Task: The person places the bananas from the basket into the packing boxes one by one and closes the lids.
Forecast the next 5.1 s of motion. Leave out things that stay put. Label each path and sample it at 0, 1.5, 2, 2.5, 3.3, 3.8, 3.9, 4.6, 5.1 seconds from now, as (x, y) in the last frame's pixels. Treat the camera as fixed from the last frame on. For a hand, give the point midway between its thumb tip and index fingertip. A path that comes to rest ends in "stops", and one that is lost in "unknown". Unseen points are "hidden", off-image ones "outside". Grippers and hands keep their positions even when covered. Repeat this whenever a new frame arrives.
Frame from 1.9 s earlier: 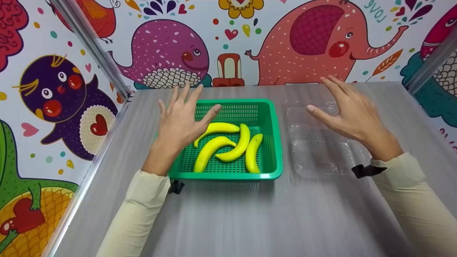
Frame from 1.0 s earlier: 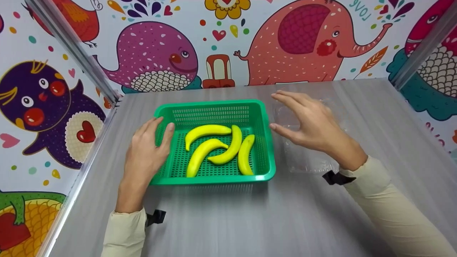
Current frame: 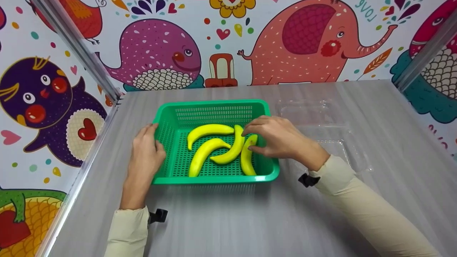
yellow banana: (246, 155) (244, 158) (240, 154) (234, 142) (247, 125) (270, 122) (278, 121) (307, 130) (313, 135)
right hand: (247, 147) (243, 158) (240, 154) (236, 145) (248, 130) (271, 126) (278, 125) (305, 136) (316, 143)

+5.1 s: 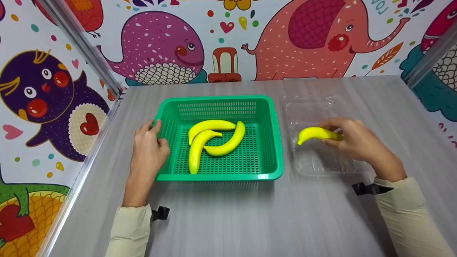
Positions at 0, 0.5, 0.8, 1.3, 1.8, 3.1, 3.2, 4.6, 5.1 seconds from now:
right hand: (321, 141) (325, 144) (325, 146) (323, 147) (322, 145) (258, 137) (255, 136) (238, 142) (234, 148)

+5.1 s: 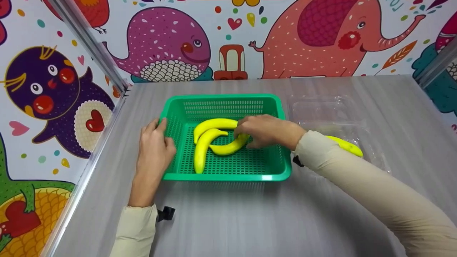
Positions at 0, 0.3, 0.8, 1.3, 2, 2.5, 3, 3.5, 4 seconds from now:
yellow banana: (236, 145) (236, 146) (236, 146) (236, 146) (242, 147) (266, 138) (295, 137) (319, 140) (330, 147)
right hand: (240, 148) (239, 148) (239, 149) (240, 149) (252, 150) (279, 143) (305, 146) (326, 149) (337, 156)

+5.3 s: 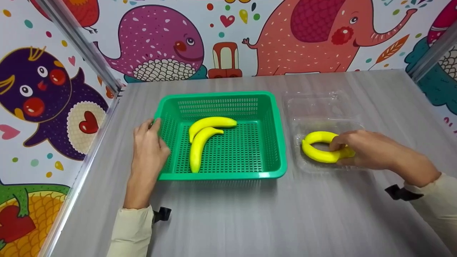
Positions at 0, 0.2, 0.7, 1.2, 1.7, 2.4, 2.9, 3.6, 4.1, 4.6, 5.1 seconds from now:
right hand: (333, 164) (334, 167) (334, 169) (331, 162) (305, 137) (255, 125) (233, 124) (208, 130) (202, 136) (203, 136) (206, 141)

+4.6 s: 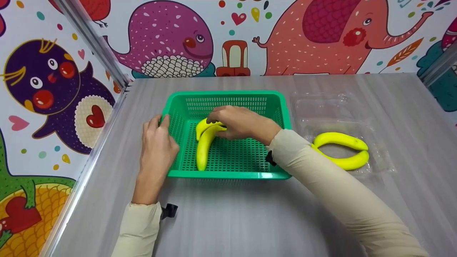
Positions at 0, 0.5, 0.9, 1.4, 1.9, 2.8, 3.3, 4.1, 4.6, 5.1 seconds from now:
yellow banana: (204, 143) (205, 143) (207, 144) (208, 145) (207, 146) (203, 137) (210, 134) (225, 135) (245, 134) (268, 133)
right hand: (211, 134) (213, 139) (214, 141) (217, 141) (217, 142) (216, 135) (222, 133) (238, 136) (259, 137) (281, 137)

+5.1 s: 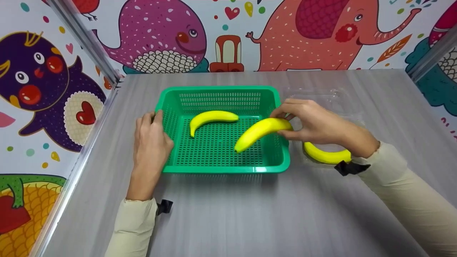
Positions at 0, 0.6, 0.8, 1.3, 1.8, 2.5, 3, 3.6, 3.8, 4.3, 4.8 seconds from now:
yellow banana: (262, 128) (287, 124) (295, 121) (315, 121) (324, 124) (329, 126) (330, 126) (330, 127) (329, 127) (325, 129) (325, 129)
right hand: (275, 131) (301, 129) (308, 128) (327, 128) (335, 131) (341, 132) (342, 132) (341, 133) (340, 133) (333, 128) (309, 116)

